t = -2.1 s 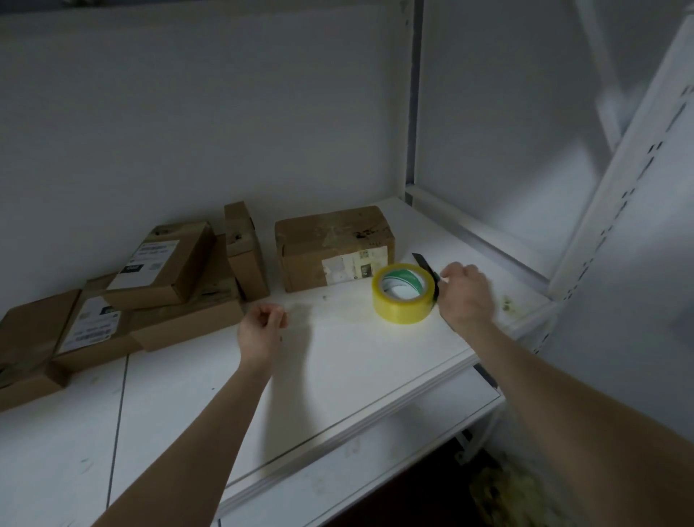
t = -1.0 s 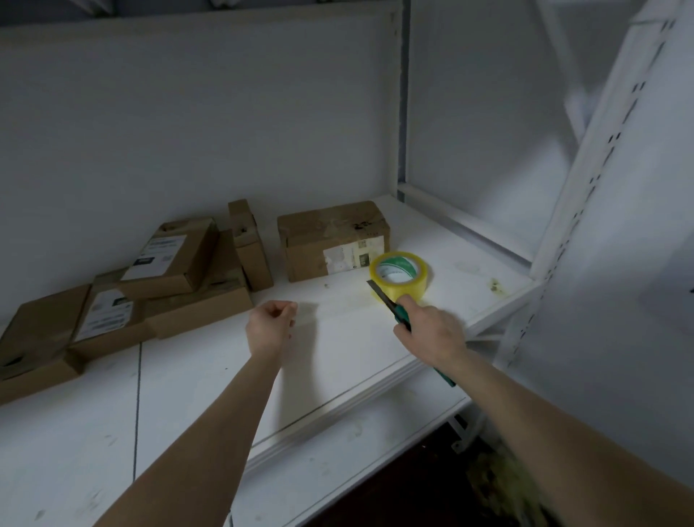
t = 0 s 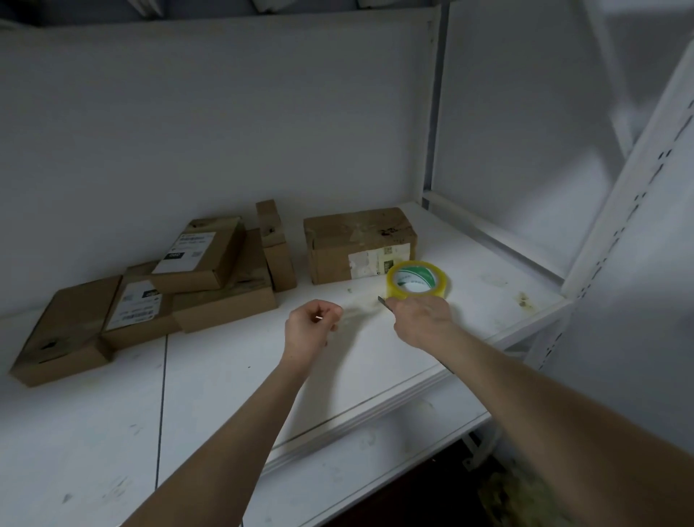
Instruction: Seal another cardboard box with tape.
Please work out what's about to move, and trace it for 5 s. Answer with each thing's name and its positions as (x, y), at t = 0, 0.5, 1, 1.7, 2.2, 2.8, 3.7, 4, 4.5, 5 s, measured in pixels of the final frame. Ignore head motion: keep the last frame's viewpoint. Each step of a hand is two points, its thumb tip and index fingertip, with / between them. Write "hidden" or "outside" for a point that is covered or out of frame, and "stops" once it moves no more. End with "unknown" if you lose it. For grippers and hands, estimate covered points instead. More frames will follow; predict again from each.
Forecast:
brown cardboard box with white labels: (359, 244) (359, 244) (359, 244) (359, 244) (359, 244) (359, 244) (359, 244) (359, 244) (362, 240) (377, 290)
yellow packing tape roll: (416, 283) (417, 281) (422, 279) (441, 274) (467, 265) (481, 254) (483, 245) stops
green utility knife: (388, 305) (424, 339) (400, 299) (423, 295) (444, 280) (458, 273) (475, 294) stops
clear tape strip: hidden (354, 308) (347, 297) (362, 294) (378, 274) (404, 239) (384, 229) (381, 215) (439, 189) (431, 196)
left hand: (336, 310)/(340, 315) (322, 303)/(327, 309) (328, 286)/(330, 292) (352, 280)/(355, 285) (373, 257)/(376, 262) (398, 220)/(397, 223) (356, 223)/(358, 224) (350, 210)/(350, 212) (365, 251)/(357, 228) (401, 247)/(372, 248)
right hand: (405, 310)/(389, 293) (399, 310)/(386, 278) (411, 302)/(394, 282) (429, 299)/(428, 273) (449, 286)/(452, 263) (451, 276)/(471, 258) (411, 242)/(410, 240) (411, 214)/(417, 213) (447, 189)/(449, 192) (455, 198)/(454, 194)

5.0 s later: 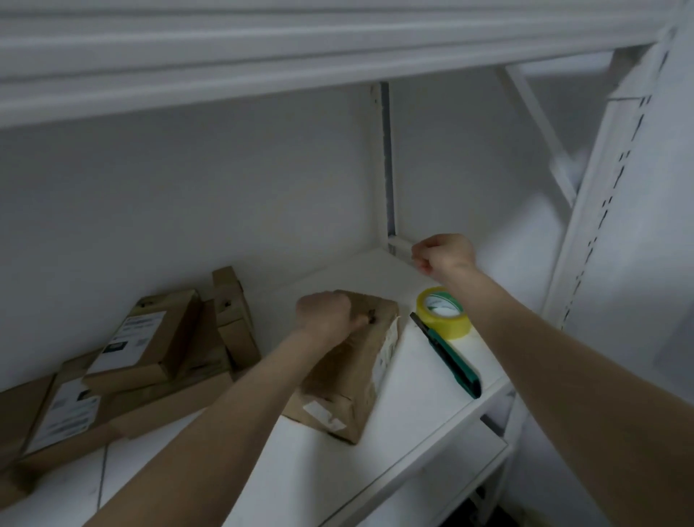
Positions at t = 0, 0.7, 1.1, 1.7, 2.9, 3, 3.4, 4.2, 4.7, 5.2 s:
brown cardboard box with white labels: (345, 364) (357, 404) stops
clear tape strip: (390, 257) (378, 272) (351, 302) (357, 308) (356, 333) (355, 332) hidden hidden hidden hidden
left hand: (366, 313)/(336, 317) (298, 279)/(288, 301) (311, 295)/(310, 305) (319, 305)/(319, 322) (317, 333)/(322, 346) (319, 334)/(327, 343) (353, 346)/(350, 315) (328, 343)/(318, 349) (360, 366)/(357, 332) (351, 358)/(332, 326)
right hand: (415, 257)/(413, 254) (388, 276)/(393, 272) (390, 307)/(393, 303) (392, 298)/(399, 304) (390, 322)/(394, 334) (396, 324)/(389, 339) (357, 338)/(355, 317) (378, 331)/(403, 314) (362, 365)/(363, 333) (361, 357)/(372, 323)

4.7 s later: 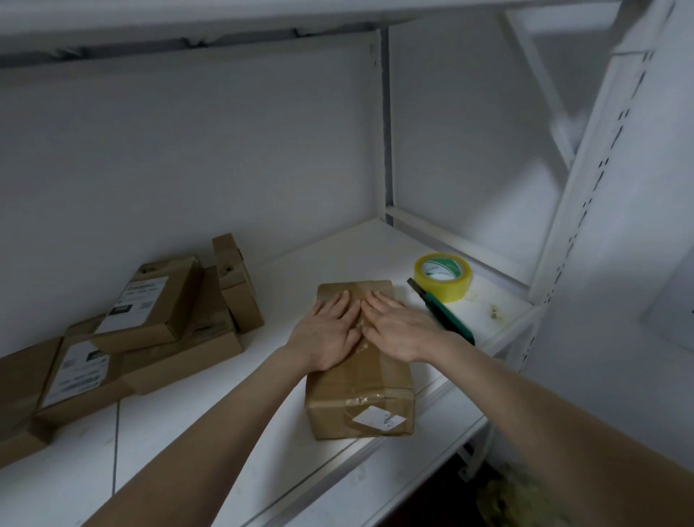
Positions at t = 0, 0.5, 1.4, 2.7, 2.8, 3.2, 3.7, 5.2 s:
brown cardboard box with white labels: (359, 361) (358, 359) (353, 352) (325, 332) (329, 329) (352, 327) (359, 328) (354, 367)
yellow packing tape roll: (442, 276) (442, 276) (442, 276) (442, 276) (442, 276) (442, 276) (453, 261) (378, 260)
green utility knife: (444, 313) (444, 313) (444, 313) (444, 313) (444, 313) (429, 299) (446, 318) (446, 318)
left hand: (361, 323)/(358, 292) (352, 316)/(333, 287) (349, 311)/(342, 284) (316, 282)/(308, 268) (315, 279)/(308, 275) (348, 273)/(340, 270) (364, 271)/(352, 276) (339, 228)/(337, 239)
right hand: (363, 322)/(363, 293) (362, 314)/(372, 284) (353, 310)/(357, 285) (366, 283)/(375, 294) (398, 295)/(415, 284) (439, 315)/(439, 302) (440, 284)/(445, 262) (369, 243)/(372, 255)

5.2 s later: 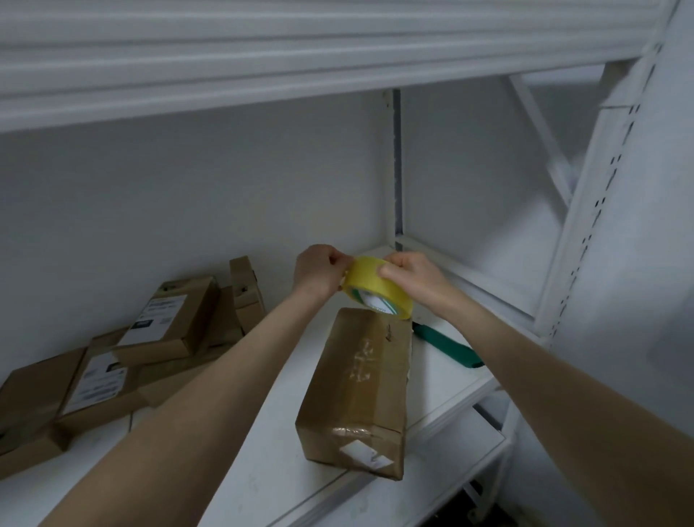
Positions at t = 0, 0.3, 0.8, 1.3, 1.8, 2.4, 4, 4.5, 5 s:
brown cardboard box with white labels: (358, 391) (358, 391) (358, 391) (358, 391) (358, 391) (357, 386) (305, 350) (320, 356) (330, 363)
yellow packing tape roll: (378, 288) (400, 285) (433, 305) (467, 325) (460, 341) (447, 356) (420, 326) (418, 347) (410, 349)
left hand: (348, 256)/(346, 266) (346, 252)/(348, 265) (341, 263)/(339, 267) (304, 280)/(307, 286) (309, 303)/(306, 313) (333, 347)/(341, 356) (287, 291)/(303, 300) (295, 300)/(316, 312) (316, 329)/(320, 339)
right hand: (375, 271)/(378, 282) (378, 256)/(395, 272) (400, 269)/(420, 286) (427, 290)/(448, 305) (415, 312)/(436, 324) (410, 327)/(431, 337) (393, 287)/(411, 310) (386, 308)/(395, 330) (381, 305)/(400, 331)

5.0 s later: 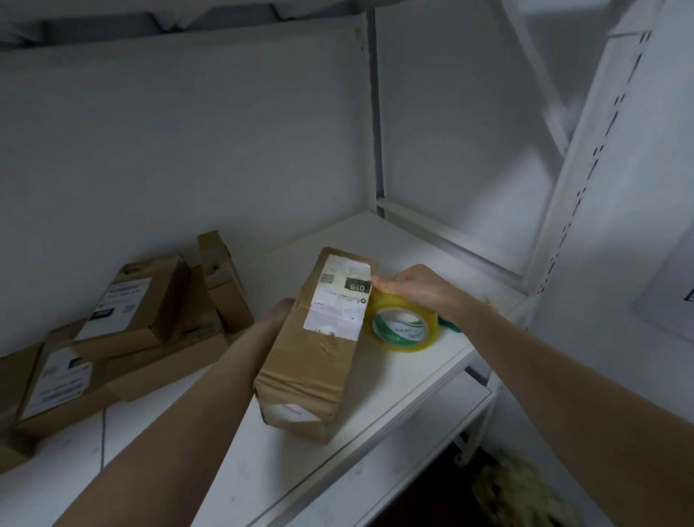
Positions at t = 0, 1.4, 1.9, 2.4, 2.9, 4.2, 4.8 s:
brown cardboard box with white labels: (317, 342) (328, 368) (308, 363) (304, 367) (302, 371) (305, 354) (307, 353)
yellow packing tape roll: (400, 321) (376, 283) (424, 325) (420, 337) (419, 336) (374, 260) (415, 312)
left hand: (298, 306)/(304, 315) (323, 306)/(326, 298) (304, 308)/(308, 291) (314, 300)/(303, 279) (362, 338)/(338, 286) (336, 303)/(312, 263) (333, 303)/(315, 274)
right hand: (367, 275)/(389, 302) (350, 242)/(368, 261) (378, 297)/(409, 310) (364, 309)/(399, 304) (362, 309)/(399, 304) (332, 218)/(358, 228) (371, 281)/(398, 287)

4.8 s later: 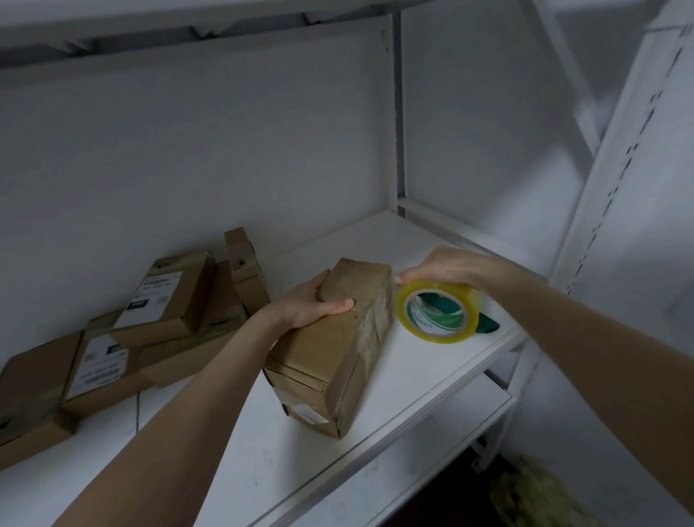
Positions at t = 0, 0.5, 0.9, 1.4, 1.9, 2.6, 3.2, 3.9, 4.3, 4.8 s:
brown cardboard box with white labels: (331, 346) (338, 349) (340, 340) (330, 356) (332, 359) (332, 362) (343, 330) (355, 343) (356, 341) (363, 343)
yellow packing tape roll: (437, 310) (419, 321) (412, 290) (401, 284) (448, 326) (437, 333) (410, 248) (414, 257) (461, 298) (447, 320)
left hand: (356, 299)/(337, 271) (379, 315)/(373, 265) (373, 289)/(356, 254) (326, 304)/(325, 283) (324, 311)/(329, 287) (387, 340)/(380, 295) (363, 266)/(357, 261) (380, 301)/(359, 263) (375, 297)/(359, 262) (411, 310)/(395, 262)
right hand: (393, 278)/(420, 285) (380, 289)/(405, 299) (383, 256)/(395, 265) (357, 251)/(382, 266) (397, 300)/(427, 310) (384, 313)/(414, 305) (391, 209)/(396, 222) (372, 215)/(398, 225) (410, 270)/(436, 278) (403, 285)/(429, 294)

